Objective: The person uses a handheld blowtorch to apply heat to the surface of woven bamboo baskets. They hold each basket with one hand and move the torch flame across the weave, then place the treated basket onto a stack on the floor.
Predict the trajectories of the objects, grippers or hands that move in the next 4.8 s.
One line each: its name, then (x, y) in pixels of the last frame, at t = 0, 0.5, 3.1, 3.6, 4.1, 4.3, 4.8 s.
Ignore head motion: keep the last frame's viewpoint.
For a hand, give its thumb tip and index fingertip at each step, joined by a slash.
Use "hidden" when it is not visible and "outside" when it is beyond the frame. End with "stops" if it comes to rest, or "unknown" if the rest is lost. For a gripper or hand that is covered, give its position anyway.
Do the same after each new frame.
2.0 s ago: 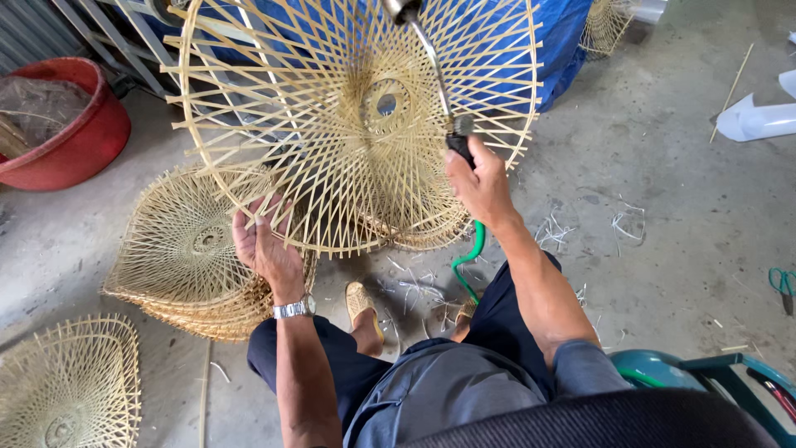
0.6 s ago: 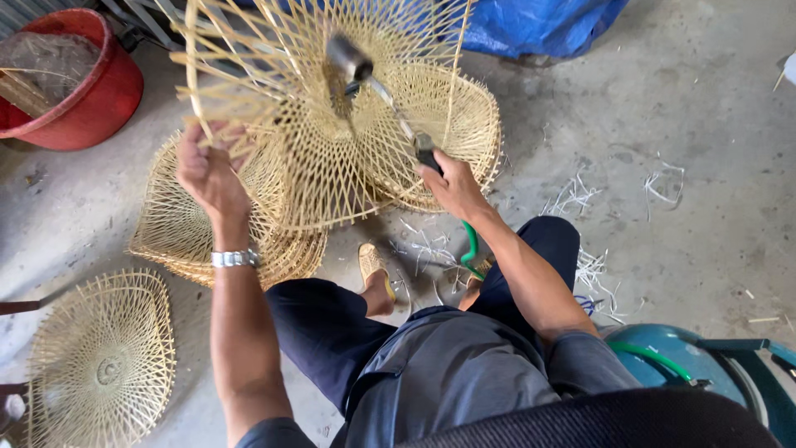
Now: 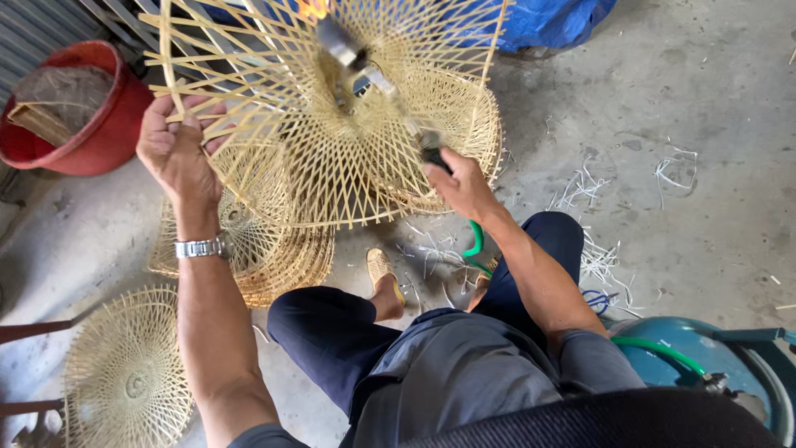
blowtorch with green hose: (398, 106) (423, 49) (384, 180) (402, 139) (442, 154) (432, 145) (372, 157)
woven bamboo basket: (351, 87) (370, 76) hidden hidden (276, 57) (286, 55) (289, 63)
left hand: (190, 106)/(182, 90) (209, 96)/(200, 79) unknown
right hand: (424, 170)/(424, 168) (424, 118)/(424, 115) (407, 218)/(413, 222) (414, 187)/(417, 192) (445, 193)/(445, 198) (439, 187)/(443, 197) (394, 201)/(405, 207)

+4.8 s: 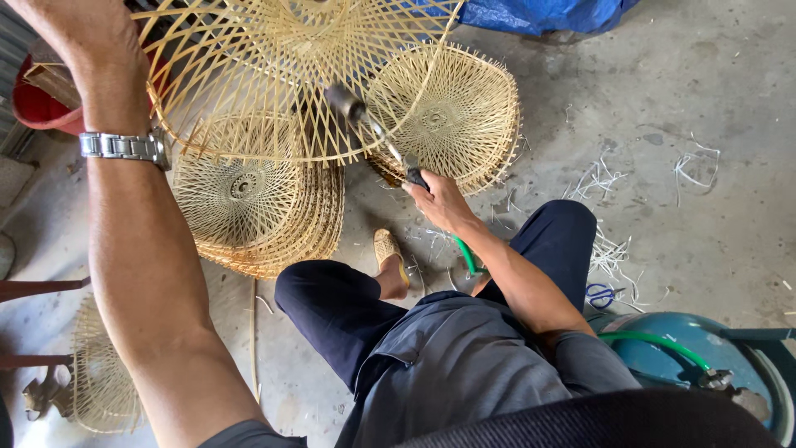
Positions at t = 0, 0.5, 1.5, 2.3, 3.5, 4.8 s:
blowtorch with green hose: (386, 141) (362, 134) (439, 66) (408, 70) (474, 122) (480, 125)
woven bamboo basket: (305, 37) (308, 37) (317, 35) (311, 32) (289, 198) (236, 171)
right hand: (406, 187)/(416, 194) (395, 180)/(398, 179) (439, 124)/(440, 132) (442, 142)/(438, 139) (477, 169)/(480, 178) (482, 173)/(485, 178)

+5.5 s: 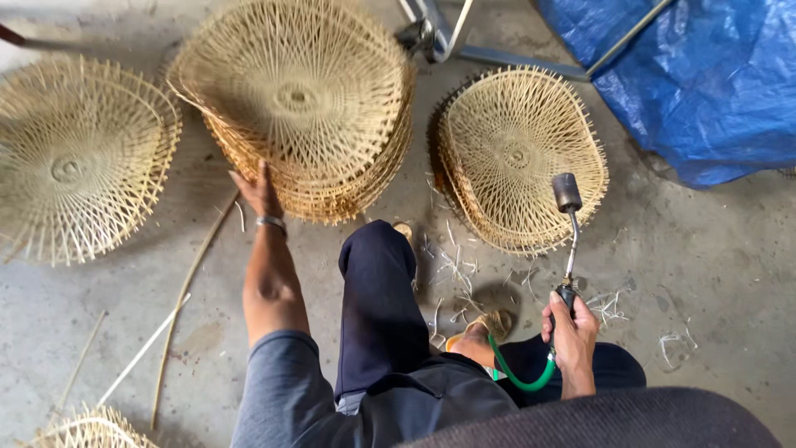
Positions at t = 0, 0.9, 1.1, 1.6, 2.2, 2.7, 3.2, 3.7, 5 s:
blowtorch with green hose: (572, 255) (567, 248) (566, 247) (562, 246) (568, 252) (567, 251) (573, 257) (574, 258) (647, 321)
woven bamboo basket: (295, 93) (293, 107) (294, 96) (292, 96) (307, 86) (312, 96) (315, 96) (349, 98) (349, 98)
left hand: (262, 154)/(233, 158) (305, 166)/(285, 158) (302, 145)/(290, 137) (288, 157)/(265, 144) (284, 157)/(263, 140) (305, 171)/(296, 164) (341, 187)/(325, 167) (334, 206)/(322, 181) outside
right hand: (554, 295)/(550, 303) (551, 293)/(550, 298) (551, 293)/(549, 299) (547, 292)/(546, 299) (553, 298)/(551, 307) (554, 298)/(552, 305) (560, 304)/(559, 312) (559, 305)/(557, 311) (600, 354)/(600, 344)

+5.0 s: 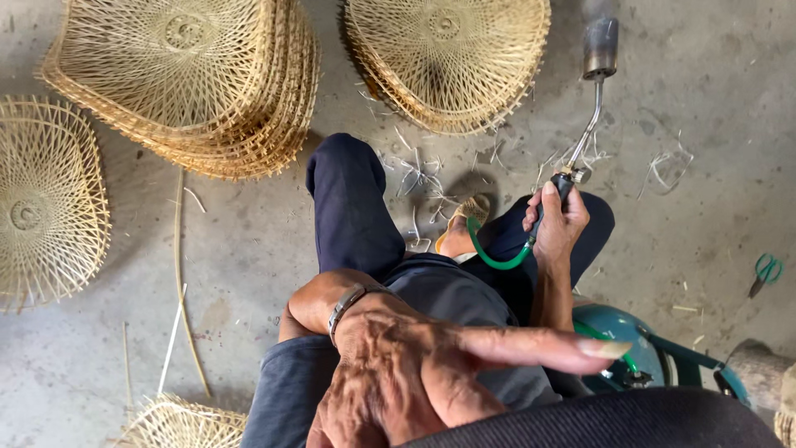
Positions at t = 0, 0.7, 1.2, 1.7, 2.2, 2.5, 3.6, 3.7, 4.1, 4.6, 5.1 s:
blowtorch with green hose: (588, 131) (566, 85) (562, 68) (571, 71) (565, 74) (570, 73) (621, 92) (613, 94) (550, 71) (546, 78) (505, 37)
woven bamboo basket: (445, 27) (445, 27) (445, 27) (445, 27) (445, 27) outside outside outside (409, 12) (328, 54) (324, 47)
left hand: (536, 354)/(417, 381) (421, 72)/(420, 55) (422, 124)/(427, 112) (414, 121)/(428, 98) (423, 124)/(432, 93) (422, 113)/(432, 83) outside outside outside outside outside
right hand: (549, 186)/(549, 176) (542, 134)/(541, 142) (540, 108)/(537, 115) (549, 114)/(543, 118) (544, 117)/(539, 118) (547, 116)/(541, 120) (585, 132)/(573, 144) (580, 135)/(566, 147) (540, 140)/(533, 152) (530, 150)/(523, 160) (507, 122)/(498, 123)

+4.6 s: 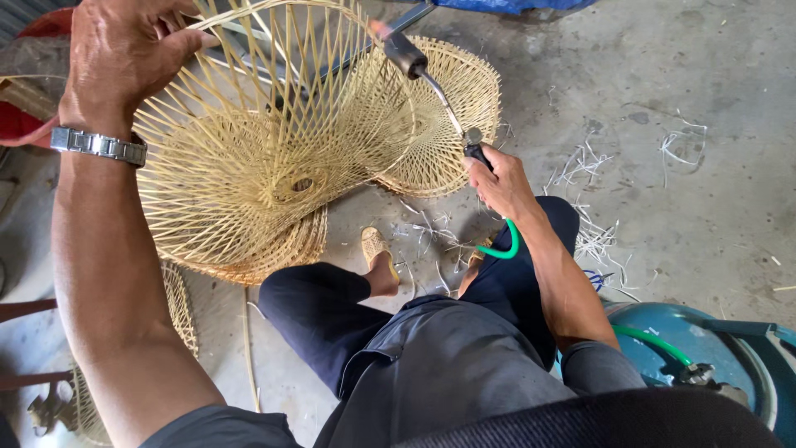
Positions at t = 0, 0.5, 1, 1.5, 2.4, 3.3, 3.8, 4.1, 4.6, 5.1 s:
blowtorch with green hose: (450, 112) (392, 102) (381, 90) (448, 79) (470, 79) outside (452, 74) (448, 67) (393, 73) (436, 80)
woven bamboo basket: (280, 162) (276, 160) (271, 156) (281, 143) (264, 109) (260, 94) (258, 91) (262, 92) (277, 95) (278, 97)
left hand: (201, 39)/(192, 26) (168, 52)/(153, 39) (146, 62)/(140, 56) (75, 69)/(80, 63) outside/(18, 92) outside outside outside outside outside
right hand: (466, 166)/(469, 177) (424, 154)/(424, 157) (416, 138)/(421, 141) (469, 124)/(475, 134) (485, 120)/(489, 135) (485, 48)/(487, 61) (475, 127)/(482, 144) (468, 130)/(475, 149) (440, 128)/(441, 132) (459, 142)/(465, 144)

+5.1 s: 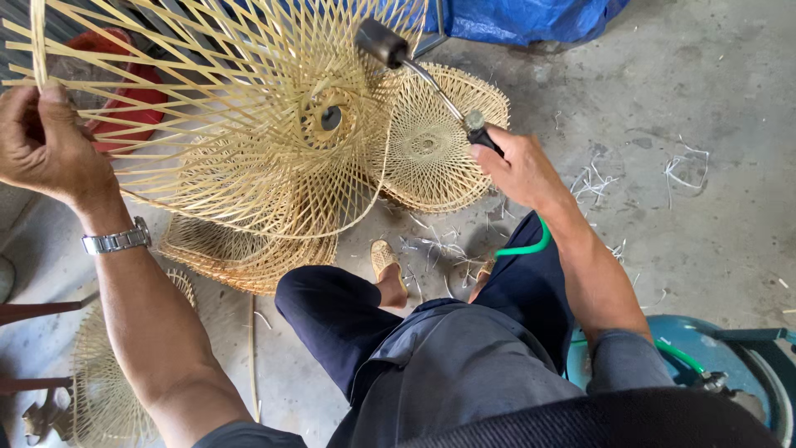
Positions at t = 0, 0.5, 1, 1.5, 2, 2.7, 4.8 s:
blowtorch with green hose: (445, 96) (386, 75) (458, 129) (488, 91) (473, 95) (425, 119) (436, 91)
woven bamboo basket: (298, 115) (310, 121) (283, 122) hidden hidden hidden hidden
left hand: (51, 88)/(54, 87) (86, 91)/(86, 91) (14, 139)/(35, 137) unknown
right hand: (467, 153)/(473, 155) (435, 127)/(445, 120) (489, 178)/(493, 189) (500, 138)/(501, 155) (490, 146)/(492, 161) (466, 163)/(470, 177) (454, 128)/(459, 143)

